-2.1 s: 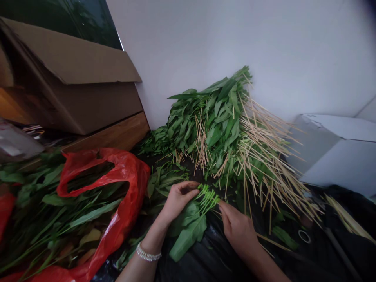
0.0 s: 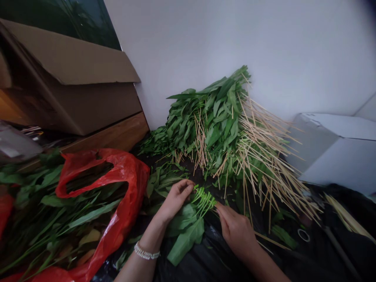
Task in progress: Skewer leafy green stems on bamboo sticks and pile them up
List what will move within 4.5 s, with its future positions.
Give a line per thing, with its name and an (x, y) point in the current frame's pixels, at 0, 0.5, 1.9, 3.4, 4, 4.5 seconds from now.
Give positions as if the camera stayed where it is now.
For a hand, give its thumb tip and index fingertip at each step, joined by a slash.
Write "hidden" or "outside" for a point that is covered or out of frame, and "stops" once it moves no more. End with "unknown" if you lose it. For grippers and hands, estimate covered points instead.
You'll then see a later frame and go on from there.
bamboo skewer full of leafy greens: (199, 210) (199, 210) (200, 209) (200, 211) (197, 211) (188, 202)
left hand: (196, 186)/(194, 188) (196, 186)/(196, 189) (195, 187)/(197, 184) (199, 193)/(197, 194) (197, 191)/(195, 192) (187, 181)/(188, 180)

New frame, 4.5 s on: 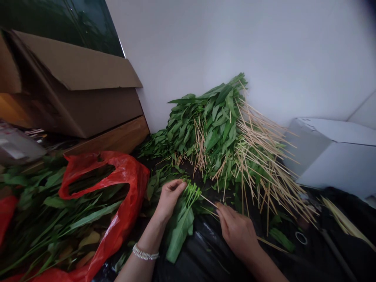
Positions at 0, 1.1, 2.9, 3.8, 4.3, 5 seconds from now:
bamboo skewer full of leafy greens: (188, 204) (174, 186) hidden (193, 112) stops
left hand: (187, 183)/(188, 183) (180, 184)/(180, 180) (193, 199)/(198, 198) (179, 182)/(182, 183) (187, 195)/(188, 193) (190, 190)/(193, 190)

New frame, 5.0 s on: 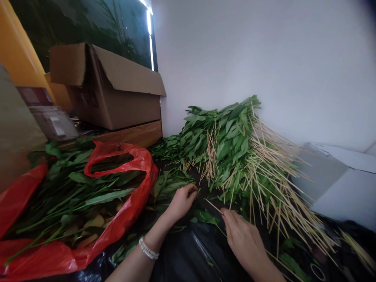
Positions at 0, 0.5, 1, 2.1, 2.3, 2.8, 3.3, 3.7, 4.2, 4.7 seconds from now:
broad-leafed green stem: (185, 204) (192, 213) (192, 218) (194, 221) (194, 221) (194, 222) (192, 220) (196, 222) (197, 226) (202, 228)
left hand: (198, 193)/(200, 193) (206, 197)/(207, 198) (206, 198)/(210, 200) (207, 198)/(211, 198) (208, 199)/(211, 199) (207, 200)/(211, 199) (208, 198)/(208, 198) (208, 200)/(210, 198) (213, 206)/(215, 206) (194, 187)/(196, 187)

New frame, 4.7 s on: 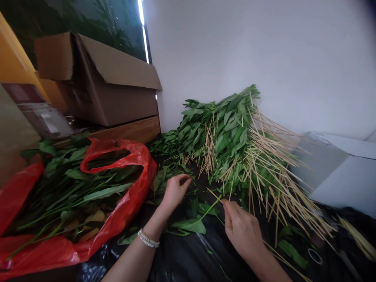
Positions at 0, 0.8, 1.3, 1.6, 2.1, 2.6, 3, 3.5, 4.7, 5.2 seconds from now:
leafy green stem: hidden (188, 189) (193, 190) (195, 191) (195, 191) (195, 192) (196, 193) (196, 195) (198, 209) (198, 209)
left hand: (192, 180)/(194, 180) (194, 182)/(197, 179) (201, 185)/(203, 183) (203, 186)/(205, 186) (204, 188)/(205, 188) (203, 189)/(206, 189) (204, 190)/(207, 188) (205, 192)/(207, 193) (193, 189)/(194, 190) (182, 183)/(187, 169)

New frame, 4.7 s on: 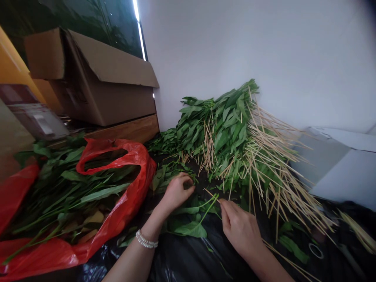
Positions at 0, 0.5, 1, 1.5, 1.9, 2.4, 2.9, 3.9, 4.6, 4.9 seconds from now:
leafy green stem: hidden hidden hidden (183, 183) (186, 192) (189, 186) (190, 187) (193, 190) stops
left hand: (193, 187)/(193, 188) (181, 181)/(186, 167) (191, 187)/(191, 180) (189, 181)/(194, 178) (196, 204)/(204, 203) (199, 179)/(200, 176) (201, 182)/(203, 177) (206, 186)/(206, 183) stops

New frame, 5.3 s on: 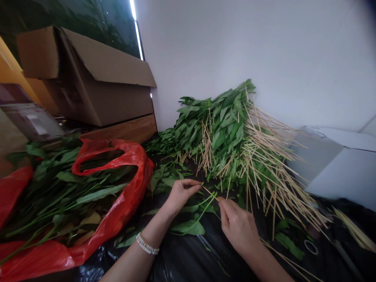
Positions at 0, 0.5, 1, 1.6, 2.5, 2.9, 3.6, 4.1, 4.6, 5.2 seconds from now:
leafy green stem: (192, 190) (191, 190) (191, 193) (193, 201) (196, 203) stops
leafy green stem: hidden hidden hidden hidden (187, 186) (192, 189) (193, 189) (194, 191) (193, 193) (195, 196)
left hand: (203, 187)/(202, 185) (204, 187)/(203, 184) (202, 187)/(201, 186) (208, 197)/(207, 195) (197, 183)/(199, 180) (200, 182)/(203, 183) (202, 184)/(204, 186) (203, 185)/(205, 187) (202, 186)/(204, 187) (205, 191)/(206, 193)

